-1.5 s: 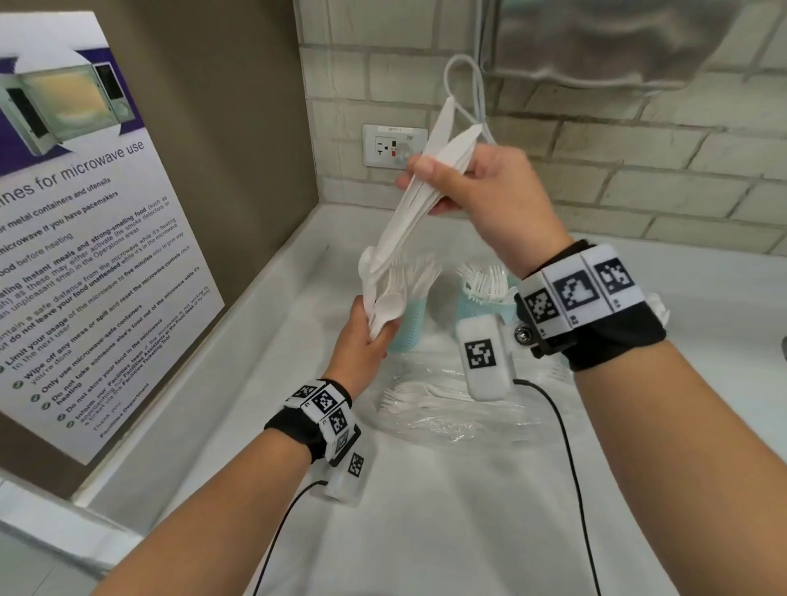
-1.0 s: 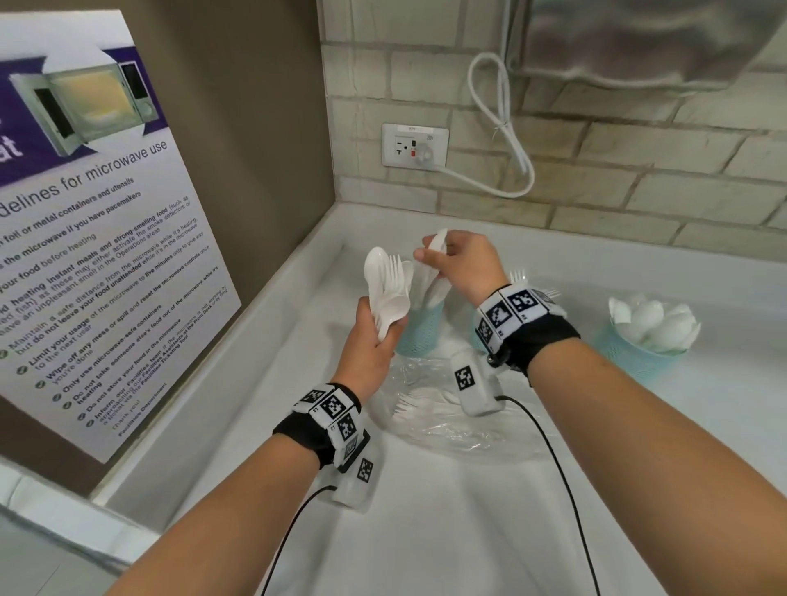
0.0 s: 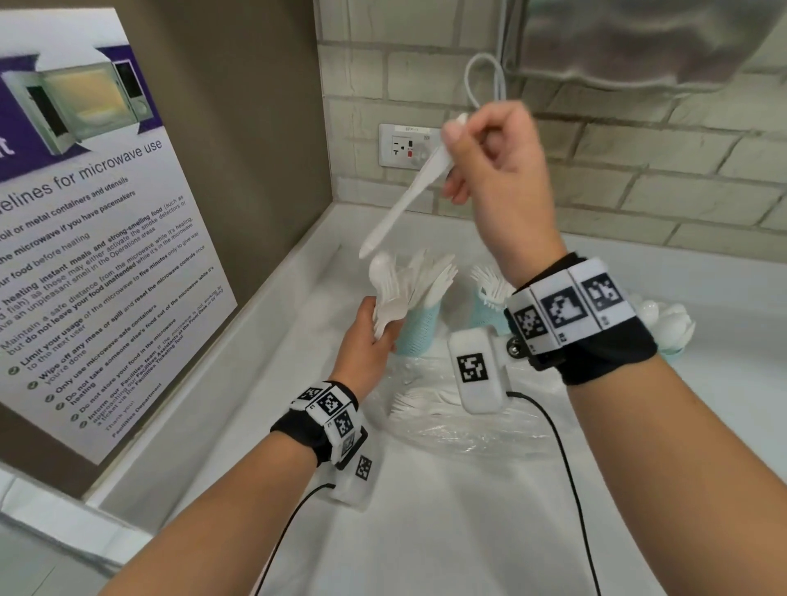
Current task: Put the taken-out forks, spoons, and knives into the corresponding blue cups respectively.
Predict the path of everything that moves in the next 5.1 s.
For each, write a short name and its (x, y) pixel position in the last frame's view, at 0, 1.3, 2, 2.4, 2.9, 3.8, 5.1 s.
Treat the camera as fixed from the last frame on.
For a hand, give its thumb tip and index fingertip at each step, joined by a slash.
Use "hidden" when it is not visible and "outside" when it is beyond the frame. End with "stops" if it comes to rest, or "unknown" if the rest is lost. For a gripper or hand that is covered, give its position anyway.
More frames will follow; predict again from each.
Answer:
bunch of white plastic cutlery: (387, 295) (409, 273) (456, 265) (461, 271) (459, 277) (545, 293) hidden
white plastic forks: hidden hidden (513, 239) (565, 244) (568, 208) hidden hidden
left hand: (398, 314)/(395, 303) (425, 283)/(428, 290) (479, 292)/(468, 286) (480, 290)/(473, 287) (478, 300)/(474, 286) (550, 316)/(549, 288) (554, 366)/(551, 356)
right hand: (454, 126)/(466, 135) (424, 270)/(432, 265) (503, 225)/(505, 238) (549, 238)/(553, 242) (575, 200)/(557, 195) (550, 291)/(568, 240) (596, 336)/(596, 335)

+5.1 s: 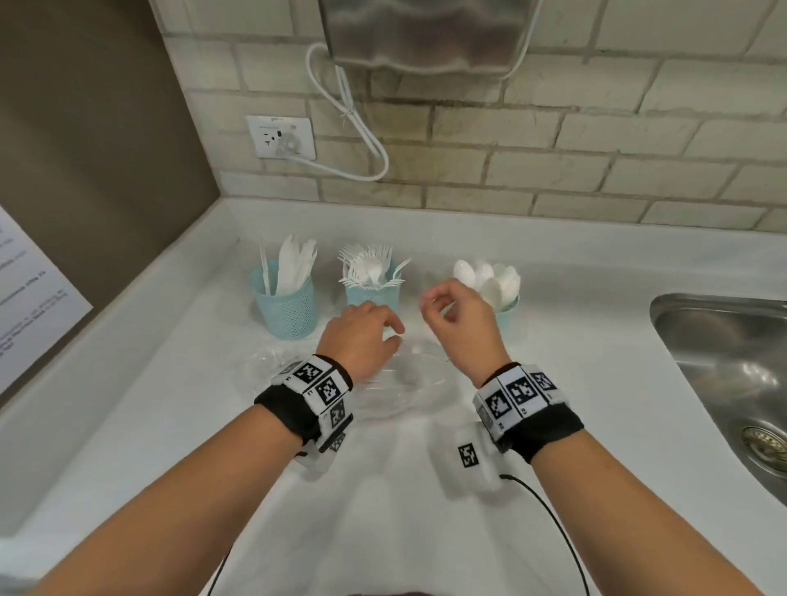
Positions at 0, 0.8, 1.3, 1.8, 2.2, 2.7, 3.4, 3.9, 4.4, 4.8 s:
clear plastic bag: (393, 383) (345, 392) (344, 386) (334, 387) stops
bunch of white plastic cutlery: hidden (323, 385) (325, 380) (343, 292) (329, 294) (331, 336) (311, 295) (298, 278) (294, 281) (262, 288)
white plastic knives: hidden hidden hidden hidden hidden hidden hidden hidden (314, 237) (283, 136)
left hand: (399, 334)/(401, 325) (302, 429)/(267, 351) (286, 407)/(275, 342) (352, 365)/(337, 321) (334, 332)/(330, 303) (341, 357)/(340, 352) (329, 320)/(327, 295) (315, 308)/(313, 284) (305, 303)/(297, 278) (270, 306)/(263, 290)
right hand: (423, 303)/(424, 302) (339, 413)/(344, 363) (338, 404)/(346, 384) (312, 321)/(299, 318) (307, 296)/(327, 256) (332, 281)/(310, 277) (299, 305)/(314, 271) (310, 272)/(311, 277) (277, 239)/(290, 233) (286, 78)/(283, 105)

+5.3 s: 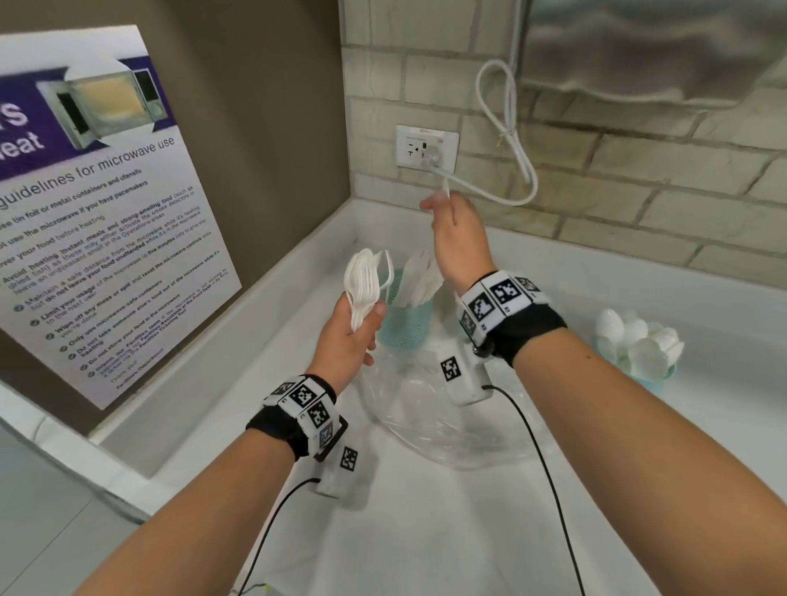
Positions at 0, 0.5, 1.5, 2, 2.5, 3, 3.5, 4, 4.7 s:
bunch of white plastic cutlery: (366, 285) (373, 278) (450, 282) (451, 278) (461, 276) (468, 277) (479, 286) (469, 277) (467, 274)
white plastic forks: hidden hidden (524, 240) (529, 286) (549, 249) hidden hidden hidden hidden
left hand: (381, 303)/(375, 292) (386, 297)/(387, 288) (466, 302)/(463, 285) (470, 299)/(466, 292) (465, 296)/(477, 296) (474, 296)/(479, 287) (481, 309)/(476, 302) (477, 293)/(481, 284) (478, 293)/(482, 289)
right hand: (441, 193)/(422, 203) (423, 217)/(426, 218) (492, 237)/(499, 247) (492, 288)/(518, 280) (539, 243)/(525, 242) (482, 256)/(490, 272) (503, 274)/(495, 251) (497, 283)/(503, 264) (516, 258)/(515, 261)

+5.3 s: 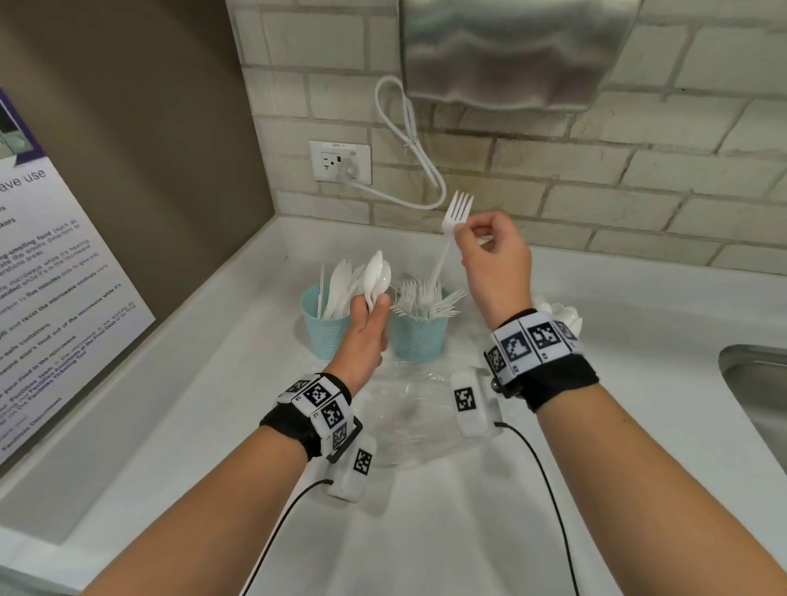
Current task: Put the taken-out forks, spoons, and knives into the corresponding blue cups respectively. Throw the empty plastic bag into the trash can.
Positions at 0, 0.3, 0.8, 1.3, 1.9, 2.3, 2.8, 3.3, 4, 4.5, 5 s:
clear plastic bag: (416, 415) (416, 415) (416, 415) (416, 415) (416, 415) (401, 468) (384, 496) (397, 505) outside (449, 474) (368, 560)
bunch of white plastic cutlery: (376, 280) (391, 277) (541, 297) (552, 315) hidden hidden hidden hidden hidden hidden hidden
white plastic fork: (450, 231) (425, 292) hidden hidden hidden hidden hidden hidden hidden hidden hidden
left hand: (385, 294)/(389, 302) (388, 291)/(411, 304) (526, 344)/(519, 334) (541, 352)/(529, 339) (341, 385)/(343, 357) (302, 405)/(289, 419) (332, 399)/(346, 395) (273, 397)/(286, 376) (317, 431)/(310, 388) (362, 487)/(348, 373) (431, 433)/(403, 388)
right hand: (462, 224)/(462, 227) (436, 283)/(442, 281) (538, 267)/(541, 262) (565, 306)/(556, 307) (479, 402)/(499, 391) (493, 409)/(509, 428) (472, 417)/(466, 408) (546, 441)/(561, 434) (556, 417)/(531, 410) (520, 373)/(488, 340) (479, 363)/(473, 369)

